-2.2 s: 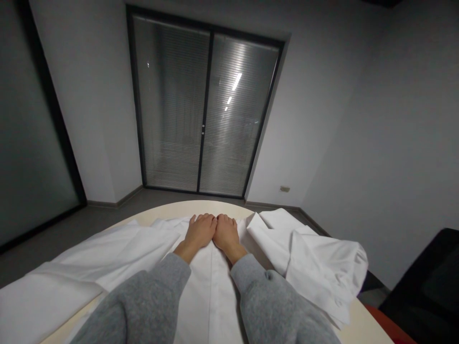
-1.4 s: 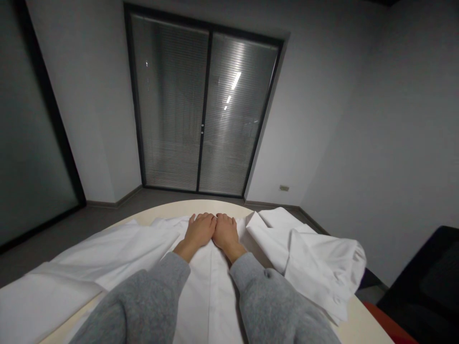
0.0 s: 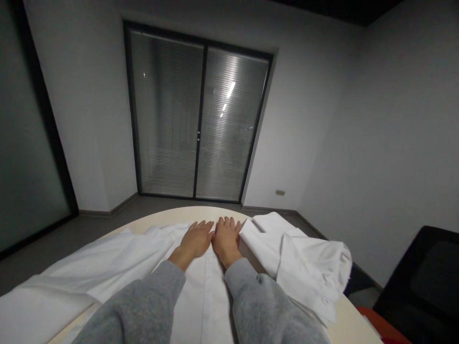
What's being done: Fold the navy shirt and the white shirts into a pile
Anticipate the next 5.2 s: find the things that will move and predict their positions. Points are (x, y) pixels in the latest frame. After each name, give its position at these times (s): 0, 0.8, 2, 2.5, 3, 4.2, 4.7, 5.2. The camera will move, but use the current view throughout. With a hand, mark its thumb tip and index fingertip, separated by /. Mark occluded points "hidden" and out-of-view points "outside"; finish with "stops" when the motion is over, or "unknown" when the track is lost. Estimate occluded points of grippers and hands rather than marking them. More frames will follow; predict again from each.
white long-sleeved shirt: (204, 294) (222, 287) (219, 303) outside outside (186, 338) (214, 310) (228, 298)
left hand: (212, 231)/(214, 223) (213, 232)/(214, 225) (231, 250)/(227, 241) (245, 317)/(230, 264) outside/(186, 308) outside/(130, 318) (253, 245)/(238, 233) (258, 225)/(250, 212)
right hand: (218, 228)/(221, 220) (322, 241)/(314, 227) unknown

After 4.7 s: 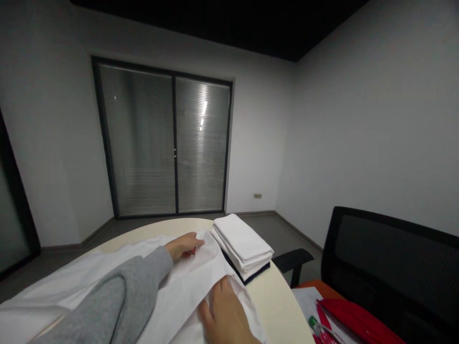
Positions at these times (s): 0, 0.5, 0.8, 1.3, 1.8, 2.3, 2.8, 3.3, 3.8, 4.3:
white long-sleeved shirt: (176, 301) (186, 286) (183, 297) (183, 308) (186, 314) (188, 309) (174, 310) outside outside outside
left hand: (206, 242)/(199, 236) (208, 225)/(207, 216) (212, 228)/(213, 219) (211, 228)/(209, 225) (210, 222)/(208, 223) (212, 221)/(211, 220) (205, 228)/(205, 221) outside outside outside
right hand: (205, 301)/(208, 278) (220, 284)/(222, 285) (204, 305)/(199, 289) (220, 289)/(220, 269) (232, 269)/(228, 270) (237, 262)/(229, 258) (236, 269)/(231, 261) (238, 274)/(231, 261) (134, 342)/(137, 303) outside

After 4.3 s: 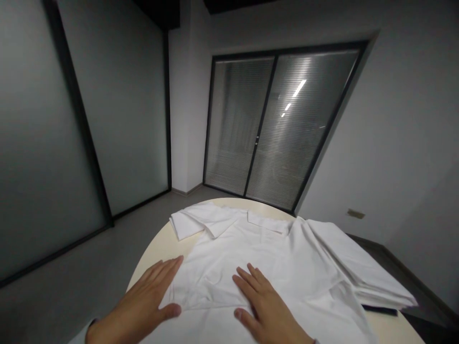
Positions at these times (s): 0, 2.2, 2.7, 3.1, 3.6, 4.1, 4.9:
white long-sleeved shirt: (229, 291) (242, 294) (238, 285) (230, 286) (227, 282) (244, 292) (241, 297)
right hand: (240, 311)/(234, 279) (280, 236)/(282, 232) (280, 235)/(288, 226) (249, 250)/(250, 238) (248, 252)/(247, 241) (315, 221)/(300, 217) (274, 342)/(263, 301)

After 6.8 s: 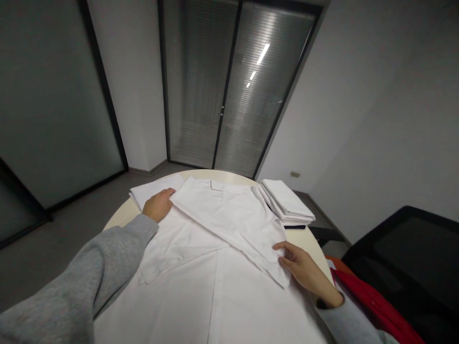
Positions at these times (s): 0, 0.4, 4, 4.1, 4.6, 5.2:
white long-sleeved shirt: (215, 260) (215, 262) (224, 246) (223, 246) (219, 245) (223, 248)
left hand: (167, 201)/(175, 193) (169, 203)/(176, 197) (253, 192)/(258, 188) (255, 191)/(257, 183) (259, 185)/(261, 182) (262, 186)/(262, 182)
right hand: (282, 258)/(275, 249) (291, 263)/(286, 261) unknown

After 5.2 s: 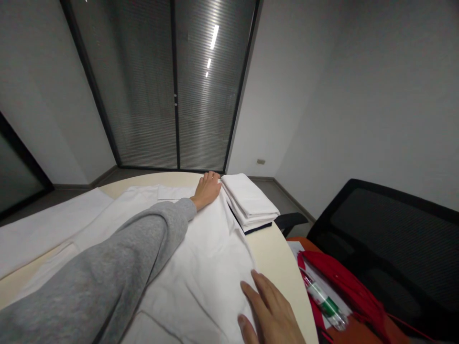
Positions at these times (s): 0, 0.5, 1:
white long-sleeved shirt: (183, 272) (181, 285) (186, 291)
left hand: (220, 185)/(220, 180) (228, 217)/(230, 216) (234, 216)/(235, 216)
right hand: (246, 317)/(241, 287) (244, 240)/(247, 235) (236, 229)/(243, 231)

